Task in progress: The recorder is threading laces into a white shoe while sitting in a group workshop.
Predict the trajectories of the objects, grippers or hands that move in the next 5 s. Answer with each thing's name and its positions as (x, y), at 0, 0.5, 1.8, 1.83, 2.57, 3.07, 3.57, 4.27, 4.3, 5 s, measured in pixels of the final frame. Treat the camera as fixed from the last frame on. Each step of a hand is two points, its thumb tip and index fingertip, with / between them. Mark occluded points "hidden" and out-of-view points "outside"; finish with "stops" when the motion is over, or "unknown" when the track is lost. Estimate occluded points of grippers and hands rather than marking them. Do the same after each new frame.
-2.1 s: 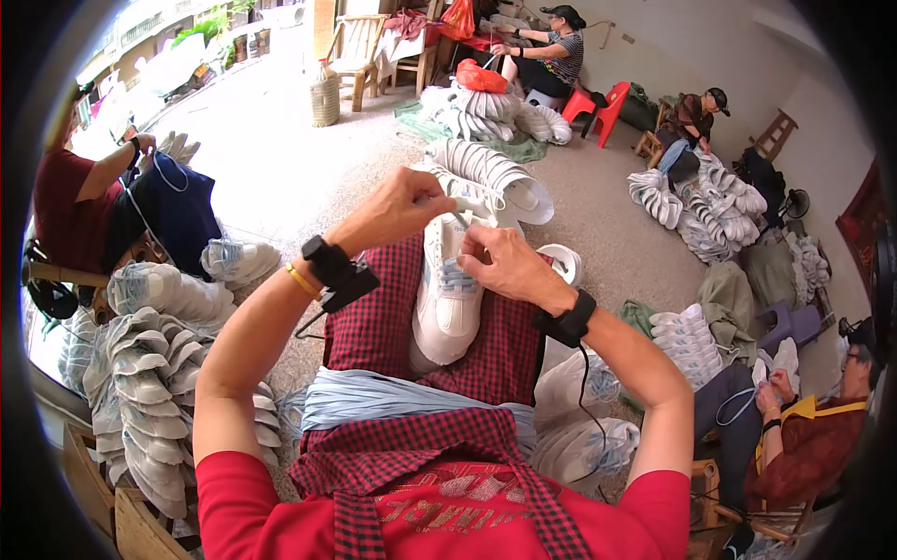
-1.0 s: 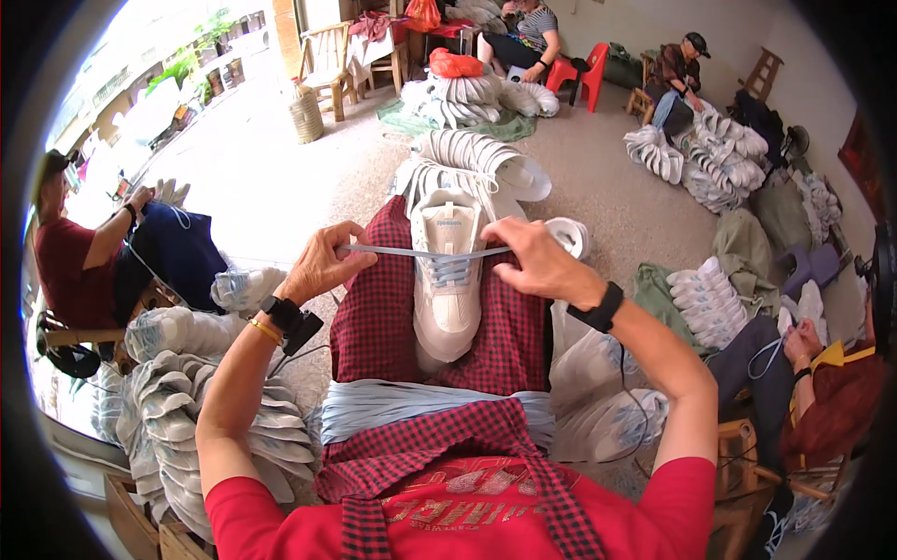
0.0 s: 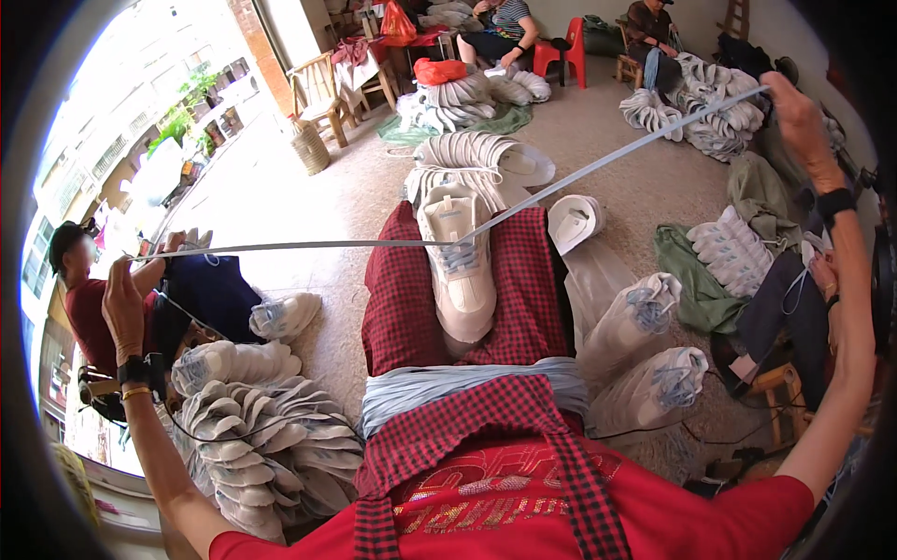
light blue shoelace: (457, 251) (440, 258) (457, 267) (456, 267) (454, 268) (452, 270) (467, 265) stops
left hand: (125, 271)/(126, 260) (129, 289)/(120, 280) (426, 252)/(424, 247) (425, 252)/(424, 247) (423, 252)/(435, 236) (418, 248)/(435, 240) (482, 222)/(483, 217) (436, 246)/(432, 244) (437, 246)/(432, 245) (450, 242)/(448, 244)
right hand: (778, 95)/(764, 74) (760, 155)/(754, 133) (484, 239)/(487, 233) (483, 240)/(487, 234) (482, 216)/(472, 211) (444, 235)/(438, 224) (509, 199)/(516, 190) (458, 218)/(458, 197) stops

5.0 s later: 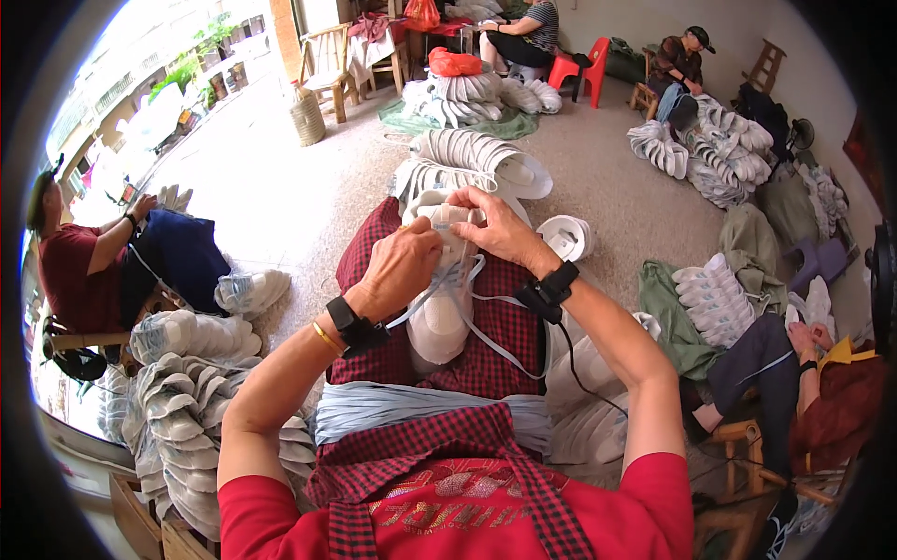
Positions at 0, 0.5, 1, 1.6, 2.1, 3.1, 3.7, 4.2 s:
left hand: (436, 253)/(433, 254) (443, 255)/(446, 245) (444, 255)/(450, 252) (452, 261)/(459, 258) (338, 246)/(339, 244) (438, 255)/(436, 246) (460, 356)/(469, 348) (464, 368)/(477, 354)
right hand: (453, 231)/(451, 208) (460, 247)/(449, 228) (542, 231)/(535, 214) (474, 265)/(469, 229) (477, 235)/(463, 221) (478, 252)/(475, 251) (464, 250)/(463, 242) (466, 252)/(471, 245)

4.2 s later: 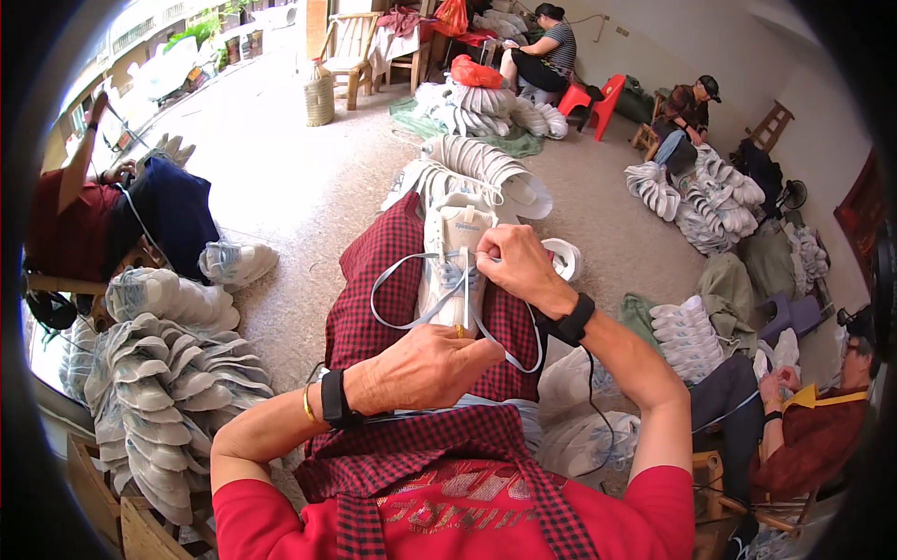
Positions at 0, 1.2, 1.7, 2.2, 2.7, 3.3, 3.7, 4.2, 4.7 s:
light blue shoelace: (455, 280) (460, 286) (452, 275) (448, 274) (459, 265) (456, 262) (458, 263) (451, 262) (458, 269)
left hand: (478, 367)/(494, 355) (444, 251)/(446, 246) (349, 226)/(348, 225) (250, 229)/(246, 224) (416, 307)/(406, 295) (403, 233)/(411, 225) (392, 230)/(395, 230) (415, 258)/(414, 249) (429, 254)/(422, 254)
right hand: (483, 257)/(487, 252) (474, 251)/(477, 245) (469, 264)/(468, 260) (479, 276)/(468, 267) (526, 214)/(514, 219) (593, 225)/(585, 228) (630, 238)/(620, 235) (693, 229)/(688, 223) (509, 279)/(494, 273)

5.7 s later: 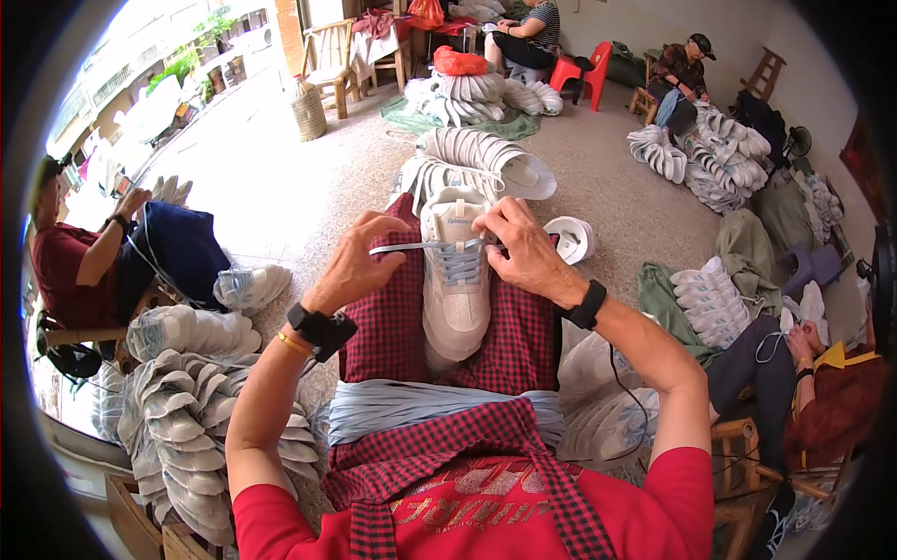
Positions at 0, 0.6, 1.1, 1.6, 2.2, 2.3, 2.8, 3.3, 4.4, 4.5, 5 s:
left hand: (396, 254)/(401, 226) (338, 248)/(338, 230) (125, 255)/(126, 246) (284, 213)/(290, 200) (402, 253)/(412, 247) (401, 254)/(411, 248) (403, 267)/(412, 257) (412, 251)/(417, 243) (425, 246)/(435, 241) (428, 245)/(435, 244) (432, 241)/(427, 242)
right hand: (496, 245)/(486, 231) (553, 240)/(551, 230) (761, 215)/(757, 202) (579, 234)/(575, 227) (490, 248)/(489, 246) (489, 249)/(490, 246) (484, 247)/(491, 245) (488, 241)/(484, 227) (503, 237)/(491, 247) (498, 236)/(489, 242) (476, 167)/(471, 178)

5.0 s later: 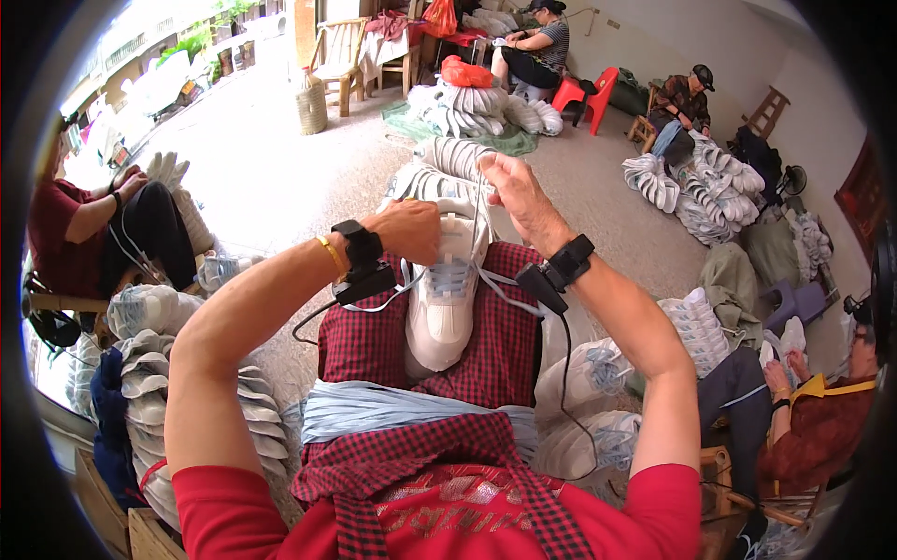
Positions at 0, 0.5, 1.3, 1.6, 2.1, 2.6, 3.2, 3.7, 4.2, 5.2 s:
light blue shoelace: (448, 277) (450, 271) (441, 261) stops
left hand: (422, 248)/(417, 248) (476, 202)/(472, 208) (242, 191)/(254, 189) (333, 232)/(332, 207) (414, 276)/(414, 270) (385, 252)/(389, 239) (402, 255)/(404, 239) (410, 254)/(399, 238) (409, 238)/(402, 243) (368, 234)/(368, 237)
right hand: (473, 179)/(467, 189) (464, 181)/(464, 185) (603, 187)/(591, 190) (567, 232)/(567, 211) (477, 270)/(478, 264) (497, 256)/(490, 240) (496, 251)/(498, 234) (492, 249)/(494, 242) (533, 221)/(535, 216) (504, 226)/(515, 239)

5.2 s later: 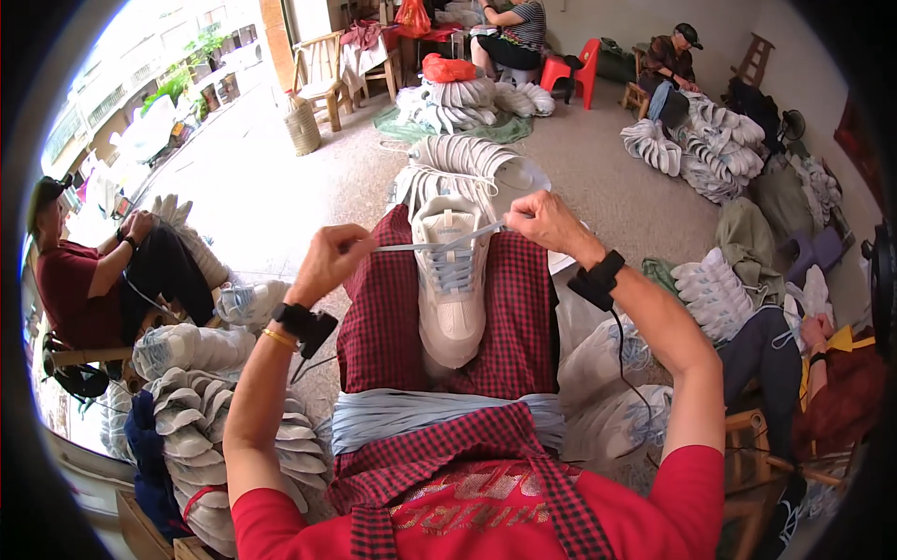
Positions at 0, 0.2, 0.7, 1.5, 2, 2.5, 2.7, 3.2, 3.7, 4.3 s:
left hand: (372, 244)/(373, 248) (372, 247)/(369, 257) (405, 253)/(408, 228) (193, 246)/(197, 235) (306, 223)/(311, 209) (407, 249)/(412, 243) (407, 255)/(408, 249) (413, 252)/(416, 244) (420, 247)/(430, 239) (428, 238)/(427, 231)
right hand: (504, 217)/(518, 228) (514, 222)/(527, 229) (524, 229)/(528, 229) (695, 194)/(691, 185) (519, 237)/(516, 236) (488, 245)/(492, 241) (480, 243)/(483, 234) (482, 241)/(479, 230) (484, 228)/(478, 230) (455, 216)/(462, 217)

